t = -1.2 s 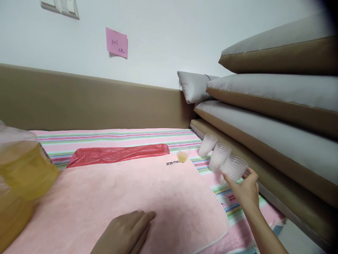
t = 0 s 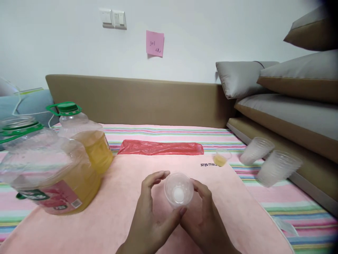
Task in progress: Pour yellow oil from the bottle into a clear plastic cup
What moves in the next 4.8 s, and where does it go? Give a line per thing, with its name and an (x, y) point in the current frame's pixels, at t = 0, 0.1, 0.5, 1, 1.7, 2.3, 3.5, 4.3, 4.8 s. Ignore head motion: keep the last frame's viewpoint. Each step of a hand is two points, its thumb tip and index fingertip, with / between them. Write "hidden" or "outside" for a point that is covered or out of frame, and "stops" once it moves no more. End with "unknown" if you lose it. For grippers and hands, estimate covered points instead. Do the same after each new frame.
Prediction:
stack of clear plastic cups: (178, 193) (178, 192) (180, 191) (182, 188) (298, 172) (307, 186) (298, 189) stops
single clear plastic cup: (178, 189) (178, 188) (177, 187) (152, 171) (174, 189) (173, 191) (174, 198) (178, 196) (179, 194)
left hand: (178, 204)/(162, 174) (178, 202)/(161, 174) (177, 202)/(158, 175) (145, 181)/(125, 163) (175, 192)/(161, 172) (174, 194)/(162, 173) (177, 202)/(165, 174) (157, 186)/(154, 179) (153, 183)/(154, 184)
right hand: (182, 206)/(192, 182) (181, 205)/(191, 182) (183, 203)/(190, 182) (184, 202)/(193, 178) (277, 179)/(334, 176) (286, 186)/outside (253, 182)/(263, 171) (177, 205)/(183, 179) (178, 202)/(185, 174)

